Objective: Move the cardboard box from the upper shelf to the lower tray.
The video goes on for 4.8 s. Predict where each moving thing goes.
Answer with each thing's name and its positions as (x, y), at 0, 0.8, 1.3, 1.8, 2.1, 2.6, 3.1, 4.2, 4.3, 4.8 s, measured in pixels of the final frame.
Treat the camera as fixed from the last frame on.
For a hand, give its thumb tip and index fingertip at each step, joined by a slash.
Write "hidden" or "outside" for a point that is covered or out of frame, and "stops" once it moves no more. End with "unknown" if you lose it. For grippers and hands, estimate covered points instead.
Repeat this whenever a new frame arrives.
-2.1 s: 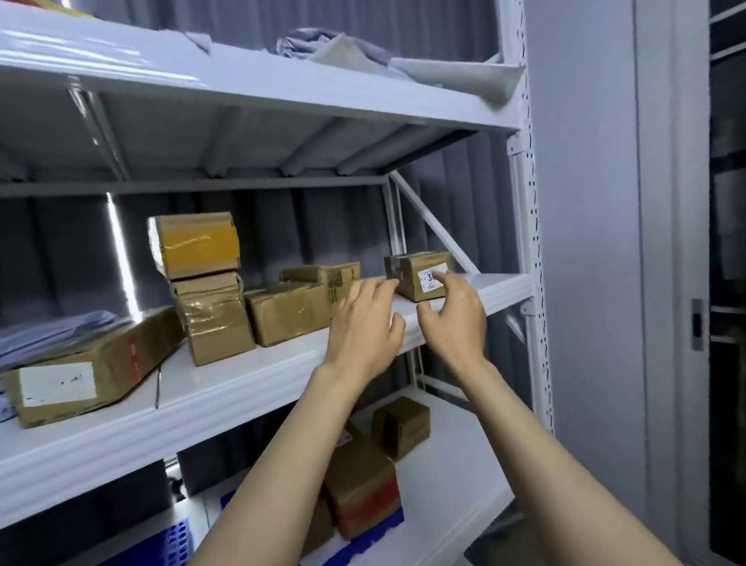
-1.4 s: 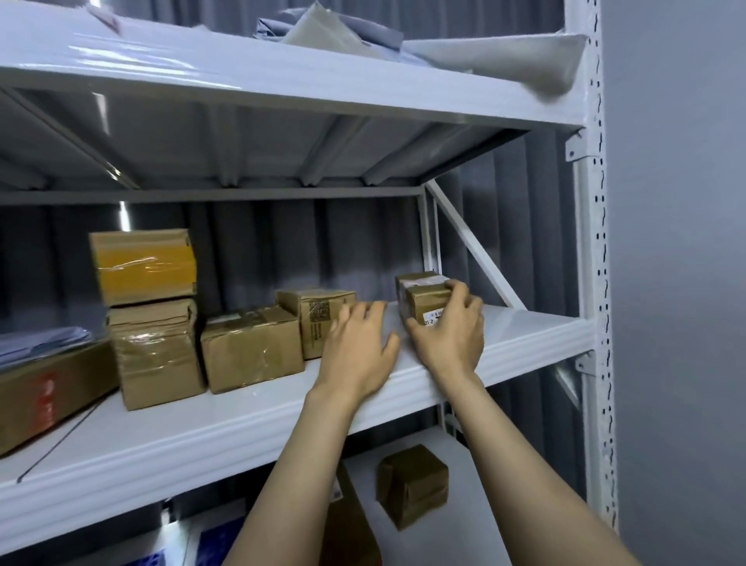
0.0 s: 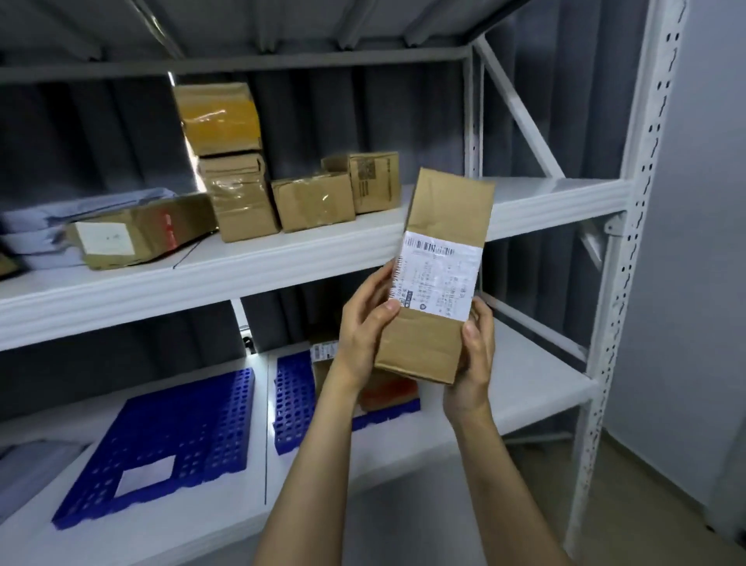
long narrow cardboard box with white labels: (436, 275) (242, 417) (227, 430) (255, 389) (272, 396) (272, 371) (280, 360) (282, 358) stops
left hand: (399, 296)/(394, 266) (229, 445)/(257, 434) (231, 449)/(233, 443) (242, 406)/(240, 405) (264, 408)/(264, 407) (264, 382)/(267, 387) (291, 377)/(273, 376) (283, 389)/(286, 393) (283, 388)/(284, 389) (286, 364)/(261, 368)
right hand: (455, 316)/(457, 293) (271, 439)/(288, 415) (248, 444)/(269, 424) (287, 401)/(280, 411) (296, 413)/(302, 407) (303, 387)/(304, 373) (307, 381)/(313, 362) (322, 391)/(322, 372) stops

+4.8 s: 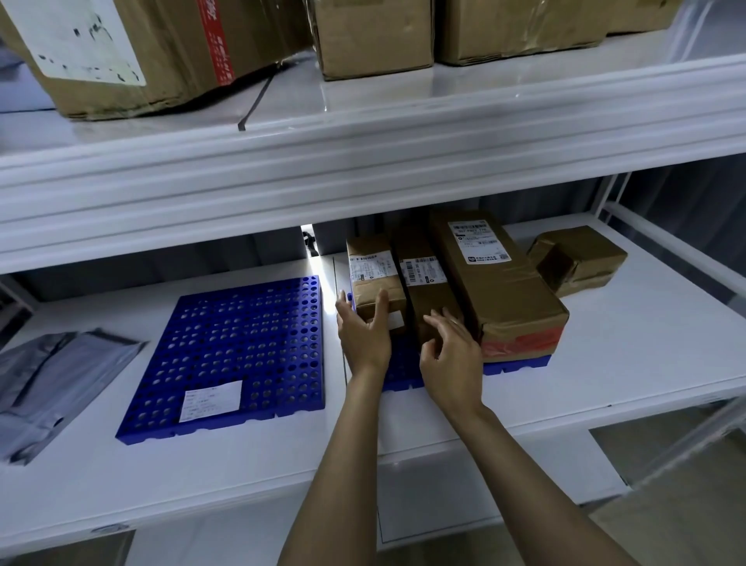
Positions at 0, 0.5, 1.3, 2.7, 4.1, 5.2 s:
long narrow cardboard box with white labels: (377, 279) (376, 282) (381, 309) stops
wrinkled cardboard box with clear tape: (372, 36) (372, 36) (372, 36) (372, 36) (372, 36) outside
left hand: (380, 291)/(342, 289) (360, 309)/(354, 306) (362, 383)/(342, 342) outside unknown
right hand: (430, 338)/(426, 313) (433, 341)/(428, 314) (397, 382)/(396, 346) outside outside unknown

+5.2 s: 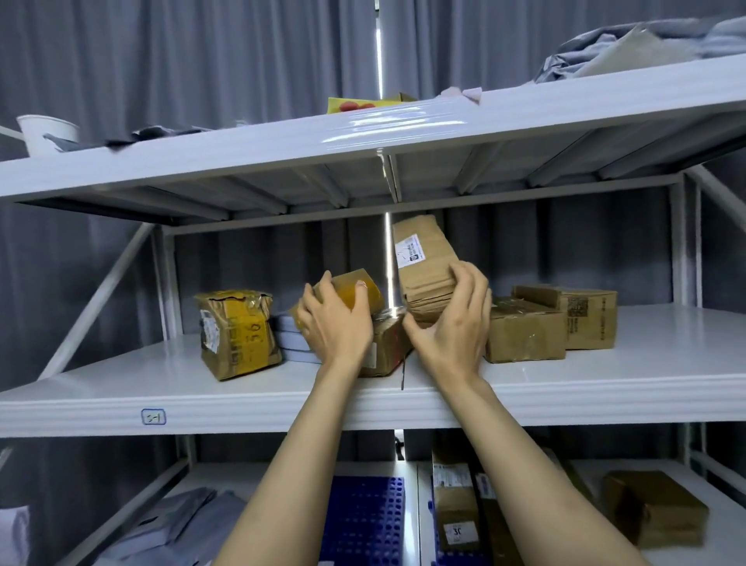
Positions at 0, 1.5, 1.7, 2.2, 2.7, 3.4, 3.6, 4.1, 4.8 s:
small cardboard box with orange-yellow tape: (347, 299) (334, 319) stops
wrinkled cardboard box with clear tape: (427, 267) (492, 498) outside outside (513, 551) (497, 451) (492, 447) (511, 438) (513, 443)
left hand: (355, 280)/(325, 270) (455, 530)/(425, 461) outside/(455, 510) outside (453, 548)/(453, 557) (454, 439)/(459, 459) (454, 433)/(456, 452) (473, 419)/(466, 438) (474, 422)/(469, 448)
right hand: (409, 307)/(453, 265) outside outside outside outside (558, 451)/(569, 461) (549, 440)/(556, 455) (568, 438)/(572, 454) (570, 443)/(572, 457)

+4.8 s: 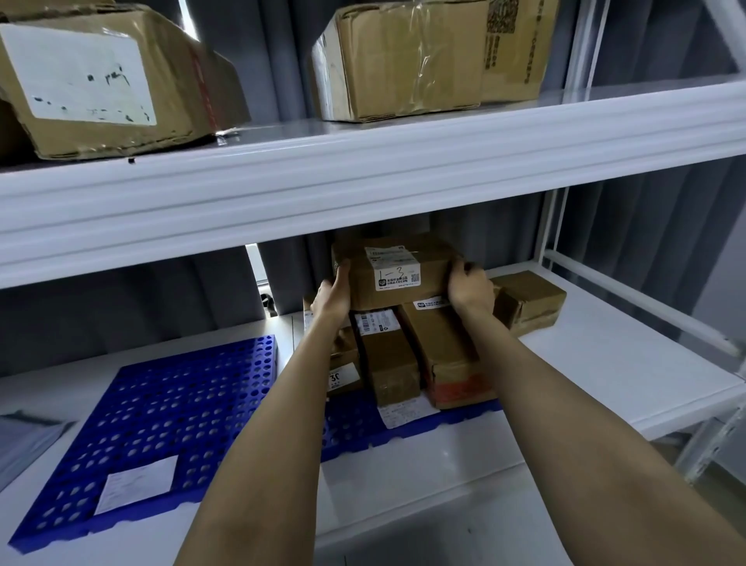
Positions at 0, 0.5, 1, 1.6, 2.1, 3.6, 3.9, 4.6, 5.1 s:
wrinkled cardboard box with clear tape: (395, 270) (396, 271) (385, 258) stops
cardboard box with QR code and 3-1 label: (515, 47) (515, 47) (515, 47) (515, 47) (492, 4) (616, 77) (546, 402) (388, 425) (444, 307)
left hand: (347, 252)/(345, 286) (364, 273)/(334, 271) (425, 347)/(383, 292) (657, 107)/outside outside outside unknown
right hand: (458, 256)/(457, 272) (461, 261)/(468, 270) (455, 322)/(471, 287) (665, 113)/(664, 59) outside (640, 371)/outside outside (467, 512)/(533, 428) (521, 315)/(520, 285)

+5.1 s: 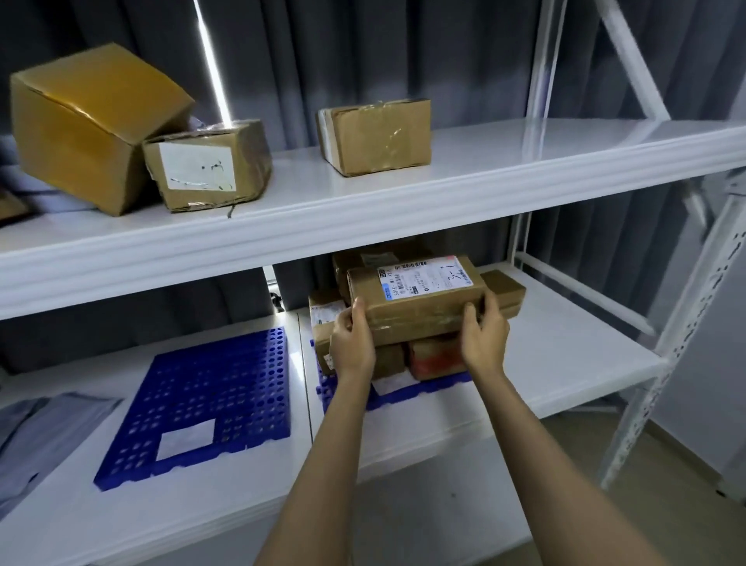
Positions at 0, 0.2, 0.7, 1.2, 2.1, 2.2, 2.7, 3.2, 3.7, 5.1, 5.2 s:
small cardboard box with orange-yellow tape: (96, 124) (96, 124) (96, 124) (96, 124) (96, 124) (96, 124) (96, 124) (96, 124) (96, 124) (113, 122) (130, 121)
left hand: (355, 298)/(363, 304) (358, 292)/(361, 301) (363, 291)/(360, 303) (364, 294)/(355, 304) (410, 329)/(367, 297) (415, 331)/(370, 299) (416, 336)/(370, 304) (387, 358)/(343, 316) (223, 356)/(173, 284) (48, 172)/outside (90, 172)/(13, 82)
right hand: (472, 303)/(473, 282) (465, 301)/(462, 284) (462, 290)/(458, 276) (473, 282)/(460, 279) (462, 302)/(473, 281) (458, 305)/(468, 281) (456, 313)/(470, 284) (418, 338)/(430, 302) (250, 327)/(272, 259) (23, 114)/(76, 69) (25, 102)/(83, 67)

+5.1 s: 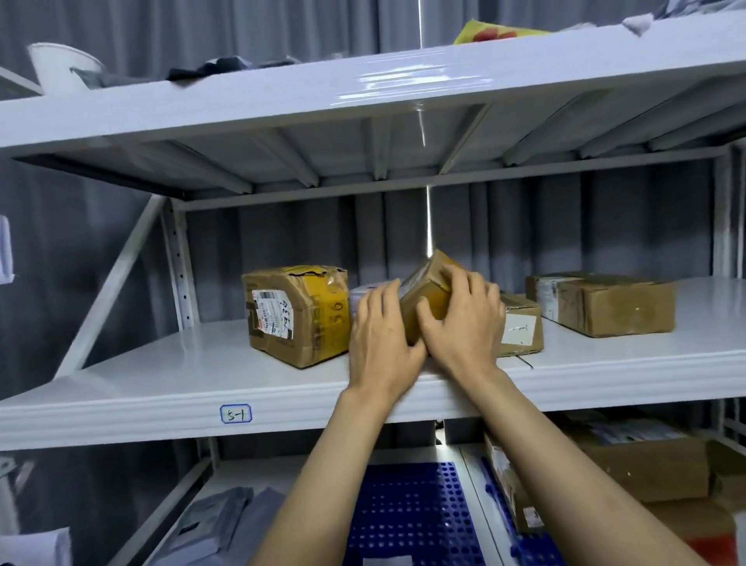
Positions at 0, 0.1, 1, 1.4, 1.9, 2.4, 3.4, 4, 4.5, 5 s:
small cardboard box with orange-yellow tape: (427, 292) (435, 291) (402, 317) (408, 329) (428, 334) (471, 415) (546, 537) (510, 527) (504, 442) (505, 436)
left hand: (418, 328)/(395, 280) (435, 328)/(406, 276) (437, 331)/(373, 290) (375, 291)/(388, 309) (401, 331)/(398, 336) (445, 457)/(435, 442) (529, 553)/(522, 549) (506, 533)/(486, 518) (496, 437)/(483, 438) (503, 424)/(485, 435)
right hand: (425, 297)/(445, 271) (433, 292)/(450, 269) (448, 298)/(455, 296) (457, 299)/(457, 302) (473, 352)/(473, 318) (536, 470)/(537, 414) outside/(606, 539) (575, 543)/(562, 518) (558, 489)/(549, 474) (547, 485)/(544, 463)

